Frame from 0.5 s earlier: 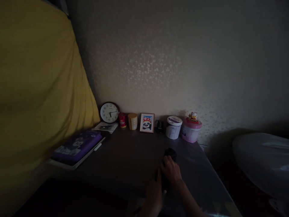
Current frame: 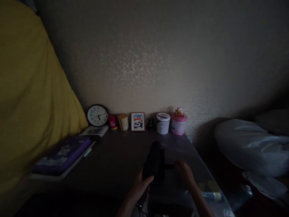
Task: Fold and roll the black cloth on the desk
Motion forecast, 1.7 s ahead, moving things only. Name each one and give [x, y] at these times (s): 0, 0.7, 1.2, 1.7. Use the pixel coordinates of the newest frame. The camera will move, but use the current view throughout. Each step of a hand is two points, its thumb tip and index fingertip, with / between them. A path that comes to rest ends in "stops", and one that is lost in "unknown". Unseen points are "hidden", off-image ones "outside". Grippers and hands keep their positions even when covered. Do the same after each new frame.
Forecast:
left hand: [153, 175]/[149, 169] [157, 178]/[155, 174] unknown
right hand: [175, 162]/[172, 162] [157, 160]/[160, 157] [150, 164]/[158, 158] [165, 159]/[164, 158]

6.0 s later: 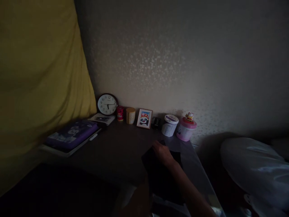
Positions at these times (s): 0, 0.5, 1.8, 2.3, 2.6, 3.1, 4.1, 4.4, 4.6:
right hand: [155, 147]/[153, 148] [150, 154]/[147, 152] [155, 155]/[153, 156] [161, 151]/[159, 152] [180, 150]/[178, 147] [178, 174]/[178, 170] [152, 157]/[154, 152] stops

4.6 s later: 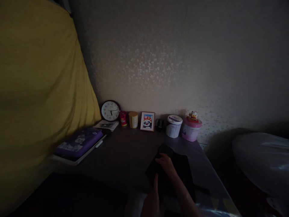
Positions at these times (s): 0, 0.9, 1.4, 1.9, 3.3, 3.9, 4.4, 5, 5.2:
left hand: [161, 198]/[155, 175] [161, 201]/[161, 175] [161, 200]/[157, 174] [159, 197]/[156, 175] [162, 198]/[156, 175] [162, 199]/[158, 176] [160, 198]/[155, 178] [160, 199]/[162, 174] [160, 198]/[160, 173]
right hand: [157, 159]/[159, 154] [158, 166]/[154, 164] [161, 156]/[158, 156] [159, 155]/[158, 157] [182, 169]/[180, 164] [159, 156]/[161, 151] [155, 160]/[158, 153] [154, 161]/[152, 155] [153, 163]/[150, 159]

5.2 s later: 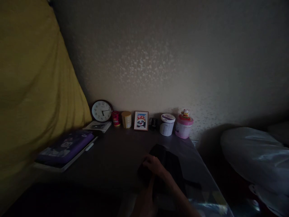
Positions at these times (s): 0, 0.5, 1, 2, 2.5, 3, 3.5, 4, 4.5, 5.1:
black fabric folding umbrella: [162, 169] [159, 168] [159, 168] [161, 170] [161, 169] [157, 168] [157, 169] [157, 168] [156, 166] [155, 167]
left hand: [154, 198]/[154, 172] [155, 198]/[151, 173] [154, 197]/[151, 172] [156, 195]/[149, 173] [155, 195]/[149, 173] [154, 193]/[148, 173] [153, 194]/[144, 173] [152, 196]/[155, 172] [153, 194]/[150, 172] [152, 194]/[149, 171]
right hand: [146, 162]/[143, 159] [156, 156]/[153, 154] [154, 155]/[151, 155] [179, 167]/[179, 164] [176, 166]/[175, 162] [159, 152]/[160, 149] [152, 155]/[154, 150] [149, 156]/[150, 150] [155, 162]/[151, 159] [155, 149]/[153, 146]

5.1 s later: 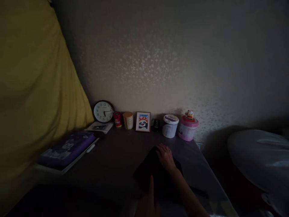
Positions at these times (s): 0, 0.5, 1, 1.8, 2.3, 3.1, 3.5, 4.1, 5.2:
left hand: [155, 203]/[151, 177] [155, 203]/[151, 177] [155, 199]/[149, 177] [156, 198]/[150, 177] [156, 201]/[151, 177] [153, 199]/[146, 181] [153, 204]/[155, 178] [154, 202]/[154, 177] [153, 202]/[151, 177]
right hand: [158, 152]/[155, 149] [160, 153]/[157, 149] [182, 168]/[181, 166] [179, 172]/[180, 171] [169, 159]/[169, 155] [151, 158]/[155, 152] [151, 158]/[155, 151] [150, 163]/[147, 161] [155, 157]/[152, 158]

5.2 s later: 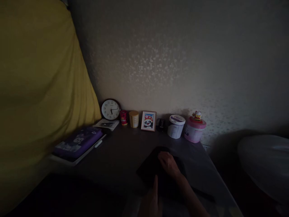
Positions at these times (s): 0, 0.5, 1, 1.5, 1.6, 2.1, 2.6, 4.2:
right hand: [160, 157]/[157, 157] [170, 158]/[166, 153] [188, 169]/[186, 168] [185, 170]/[183, 169] [183, 170]/[182, 168] [187, 171]/[184, 167] [176, 171]/[173, 164] unknown

